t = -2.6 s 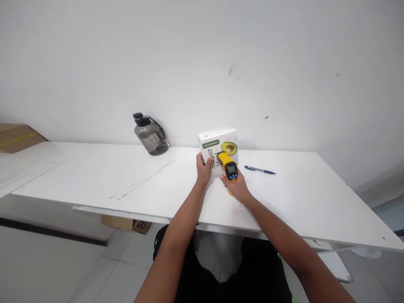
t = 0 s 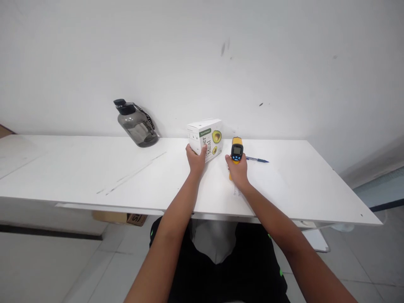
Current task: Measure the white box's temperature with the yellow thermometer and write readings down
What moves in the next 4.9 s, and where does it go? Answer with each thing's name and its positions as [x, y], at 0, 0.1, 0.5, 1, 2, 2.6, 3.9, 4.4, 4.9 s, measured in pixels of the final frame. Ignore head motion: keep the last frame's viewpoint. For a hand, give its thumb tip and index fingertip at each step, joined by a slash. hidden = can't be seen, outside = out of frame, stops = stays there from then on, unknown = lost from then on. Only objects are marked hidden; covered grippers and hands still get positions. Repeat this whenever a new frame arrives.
yellow infrared thermometer: hidden hidden [232, 153] [222, 158] [224, 162] [215, 159] stops
blue pen: [257, 159] [257, 159] [257, 159] [257, 159] [248, 147] [262, 164] [254, 162] [255, 162] [261, 160]
left hand: [206, 145]/[195, 143] [206, 145]/[194, 143] [207, 146]/[195, 143] [207, 147]/[194, 144] [234, 173]/[235, 167] [243, 182]/[240, 169] unknown

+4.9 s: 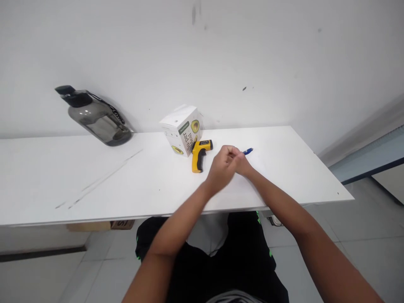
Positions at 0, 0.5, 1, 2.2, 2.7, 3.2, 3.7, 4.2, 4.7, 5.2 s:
yellow infrared thermometer: [200, 153] [200, 153] [200, 153] [200, 153] [200, 153] [200, 153] [200, 153] [200, 153] [200, 153] [206, 148]
blue pen: [246, 152] [238, 157] [236, 157] [235, 157] [232, 157] [230, 158] [235, 156] [235, 159] [229, 159] [219, 163]
left hand: [238, 160]/[237, 157] [220, 159]/[221, 161] [217, 160]/[220, 161] [217, 161]/[220, 160] [218, 161]/[220, 160] [218, 160]/[221, 161] [216, 162]/[222, 160] [218, 160]/[221, 159] [217, 158]/[222, 142] [209, 153]/[206, 145]
right hand: [224, 156]/[227, 161] [224, 157]/[227, 164] [223, 158]/[227, 165] [224, 157]/[228, 164] [224, 157]/[228, 164] [225, 158]/[229, 164] [225, 155]/[229, 162] [223, 152]/[225, 161] [235, 151]/[230, 143] [231, 156]/[226, 149]

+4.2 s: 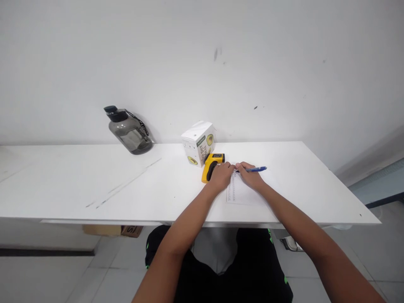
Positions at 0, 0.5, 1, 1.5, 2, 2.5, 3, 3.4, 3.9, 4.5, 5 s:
white box with avocado print: [198, 143] [198, 143] [198, 143] [198, 143] [198, 143] [198, 143] [198, 141] [198, 140] [207, 139] [215, 137] [218, 137]
yellow infrared thermometer: [211, 163] [211, 163] [219, 159] [217, 159] [227, 151] [230, 152] [233, 154] [229, 158] [232, 158] stops
blue pen: [252, 170] [246, 169] [236, 174] [228, 180] stops
left hand: [230, 171]/[233, 170] [229, 168]/[234, 154] [221, 164]/[219, 156] [211, 169]/[216, 158] [228, 159]/[218, 148] [227, 155]/[227, 150] [209, 151]/[189, 143] [206, 154]/[186, 150] [210, 148]/[201, 146] [215, 151]/[203, 143] [215, 152]/[204, 144]
right hand: [236, 164]/[237, 172] [247, 163]/[242, 155] [242, 168]/[238, 161] [242, 168]/[237, 157] [255, 149]/[254, 144] [227, 157]/[220, 157] [229, 162]/[229, 159] [224, 167]/[226, 162] [224, 165]/[229, 165] [224, 168]/[229, 166] [225, 168]/[230, 168]

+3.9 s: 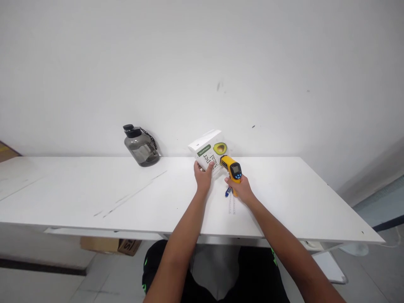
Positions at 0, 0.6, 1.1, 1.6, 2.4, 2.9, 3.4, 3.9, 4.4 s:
white box with avocado print: [210, 153] [217, 152] [220, 152] [215, 152] [213, 156] [212, 156] [201, 154] stops
yellow infrared thermometer: [233, 171] [232, 171] [232, 172] [237, 167] [240, 166] [240, 166] [241, 167] [229, 165] [218, 170]
left hand: [212, 161]/[204, 159] [217, 165]/[206, 157] [217, 165]/[207, 158] [215, 163]/[206, 159] [215, 165]/[201, 162] [215, 166]/[201, 163] [206, 164]/[189, 161] [232, 175]/[224, 164] [218, 165]/[213, 163]
right hand: [225, 178]/[230, 178] [225, 180]/[230, 179] [225, 181]/[230, 181] [229, 176]/[233, 170] [233, 171]/[238, 168] [233, 171]/[238, 168] [235, 175]/[238, 167] [224, 180]/[240, 161] [237, 180]/[231, 175]

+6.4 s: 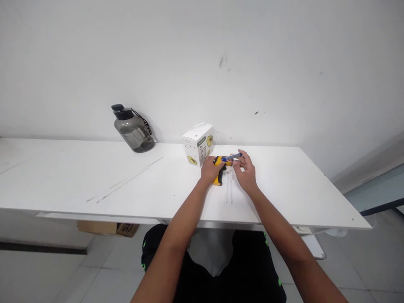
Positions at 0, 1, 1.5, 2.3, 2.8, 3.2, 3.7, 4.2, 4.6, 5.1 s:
blue pen: [232, 157] [249, 172] [246, 173] [246, 174] [248, 174] [247, 174] [247, 174] [248, 173] [252, 170] [253, 176]
right hand: [235, 162]/[237, 151] [236, 176]/[234, 180] [236, 177]/[235, 181] [236, 178]/[235, 181] [237, 176]/[236, 179] [236, 178]/[236, 181] [236, 177]/[237, 181] [237, 177]/[238, 182] [239, 173]/[238, 178] [240, 168]/[239, 166]

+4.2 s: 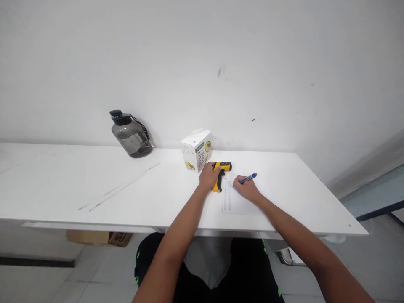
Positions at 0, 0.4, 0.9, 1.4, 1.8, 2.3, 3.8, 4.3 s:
blue pen: [246, 179] [250, 176] [250, 182] [250, 180] [249, 180] [248, 179] [240, 171] [237, 171]
right hand: [235, 183]/[236, 187] [237, 179]/[236, 183] [238, 174]/[237, 172] [242, 172]/[242, 165] [243, 172]/[242, 165] [241, 173]/[241, 165] [240, 177]/[241, 187] [239, 177]/[243, 187]

